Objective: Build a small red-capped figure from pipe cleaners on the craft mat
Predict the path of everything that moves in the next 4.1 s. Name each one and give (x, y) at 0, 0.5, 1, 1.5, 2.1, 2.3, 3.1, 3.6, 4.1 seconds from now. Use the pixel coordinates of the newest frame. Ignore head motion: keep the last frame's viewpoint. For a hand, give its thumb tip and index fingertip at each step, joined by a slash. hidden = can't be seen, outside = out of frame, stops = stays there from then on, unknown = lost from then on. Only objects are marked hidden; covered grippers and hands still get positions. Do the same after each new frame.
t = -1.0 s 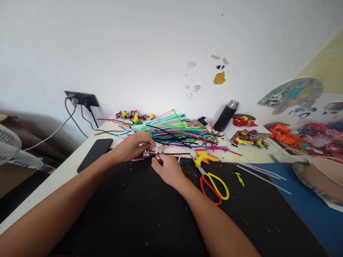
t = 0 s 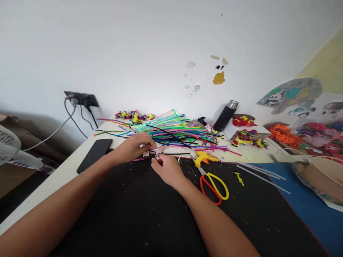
pink lighter: (159, 160) (161, 158) (164, 149) (171, 147) (172, 146) (171, 147) (153, 169) (154, 172) (155, 175)
long pale pink pipe cleaner: (154, 150) (153, 145) (154, 139) (158, 142) (125, 166) (133, 166) (131, 170) (131, 172) (131, 176)
left hand: (155, 146)/(154, 150) (153, 142)/(153, 145) (152, 136)/(152, 138) (157, 142)/(157, 142) (158, 147)/(159, 147) (159, 150)/(155, 155) (156, 146)/(152, 150) (155, 145)/(150, 151) (159, 150)/(154, 156)
right hand: (152, 160)/(159, 167) (154, 157)/(161, 165) (158, 148)/(163, 156) (163, 144)/(167, 150) (164, 145)/(168, 151) (164, 145)/(167, 152) (149, 171)/(153, 172) (148, 173)/(153, 166) (205, 178)/(208, 176)

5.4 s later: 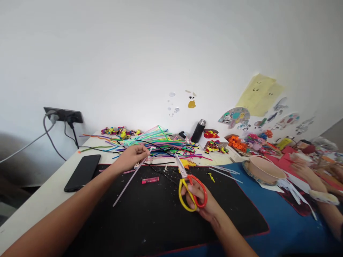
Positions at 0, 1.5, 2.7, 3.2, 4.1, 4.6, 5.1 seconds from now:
red and yellow handled scissors: (189, 186) (157, 166) (158, 168) (158, 168) (156, 173) (155, 176) (159, 167)
long pale pink pipe cleaner: (132, 177) (141, 142) (146, 149) (147, 149) (105, 159) (104, 162) (138, 147)
left hand: (152, 153)/(148, 157) (141, 141)/(137, 146) (146, 147)/(142, 152) (147, 148)/(142, 153) (143, 154)/(140, 158) (143, 157)/(140, 161) (143, 148)/(137, 153)
right hand: (188, 185)/(184, 186) (153, 159)/(146, 165) (152, 160)/(148, 166) (151, 160)/(148, 167) (148, 165)/(149, 172) (147, 169)/(148, 176) (153, 158)/(151, 165)

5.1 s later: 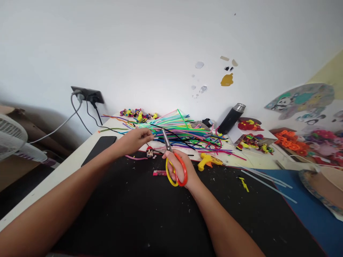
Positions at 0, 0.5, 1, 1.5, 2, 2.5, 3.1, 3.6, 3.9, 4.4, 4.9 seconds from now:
red and yellow handled scissors: (173, 161) (187, 165) (199, 170) stops
long pale pink pipe cleaner: (150, 133) (148, 136) (149, 137) (148, 137) (149, 139) (148, 138) (154, 143) (156, 142) (154, 141) (156, 144) (158, 137)
short pale pink pipe cleaner piece: hidden hidden hidden hidden (158, 152) (155, 150) (164, 150) (166, 149) stops
left hand: (155, 136)/(149, 141) (153, 142)/(149, 144) (152, 142)/(148, 145) (152, 143)/(149, 145) (151, 145)/(150, 146) (152, 144)/(151, 147) (165, 150)/(160, 154) (167, 150)/(161, 154) (168, 148)/(162, 153) (169, 152)/(160, 157) (164, 137)/(159, 148)
right hand: (166, 151)/(163, 158) (176, 166)/(184, 162) (196, 165)/(196, 160) (165, 161)/(167, 161) (153, 158)/(156, 157) (155, 148)/(160, 150) (166, 148)/(167, 150) (168, 146)/(168, 151) (168, 146)/(168, 149) (166, 147)/(166, 150) (171, 145)/(172, 148)

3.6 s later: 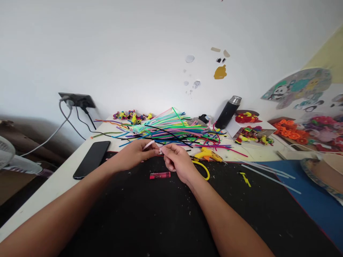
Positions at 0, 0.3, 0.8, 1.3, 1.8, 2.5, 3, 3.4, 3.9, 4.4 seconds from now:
long pale pink pipe cleaner: (149, 144) (147, 143) (150, 146) (151, 139) (148, 144) (144, 141) (145, 141) (146, 142) (146, 141) (156, 143)
left hand: (162, 151)/(156, 156) (162, 150)/(157, 155) (163, 153)/(155, 159) (156, 139)/(153, 150) (162, 149)/(157, 154) (160, 147)/(155, 150) (161, 147)/(155, 151) (161, 149)/(156, 152) (160, 148)/(155, 152) (156, 140)/(154, 152)

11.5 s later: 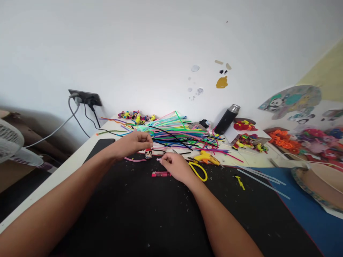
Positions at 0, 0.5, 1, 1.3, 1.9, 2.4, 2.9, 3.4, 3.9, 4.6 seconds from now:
red and yellow handled scissors: (195, 170) (195, 170) (189, 172) (186, 174) (197, 191) (192, 196) (184, 170) (180, 166) (183, 170) (185, 170)
long pale pink pipe cleaner: (155, 146) (154, 146) (157, 149) (157, 149) (178, 164) (142, 188) (166, 127) (168, 131) (171, 139) (172, 139)
left hand: (156, 145)/(150, 148) (154, 147)/(150, 148) (155, 150)/(152, 150) (157, 151)/(153, 151) (178, 166)/(174, 166) (188, 164)/(181, 163) (166, 130)/(163, 133) (166, 132)/(163, 135) (173, 140)/(172, 140) (172, 141)/(170, 143)
right hand: (160, 160)/(162, 164) (166, 160)/(165, 162) (194, 179)/(196, 172) (192, 181)/(194, 177) (196, 190)/(192, 191) (190, 181)/(178, 174) (188, 157)/(173, 154) (177, 156)/(168, 157) (175, 158)/(169, 164) (173, 158)/(172, 166)

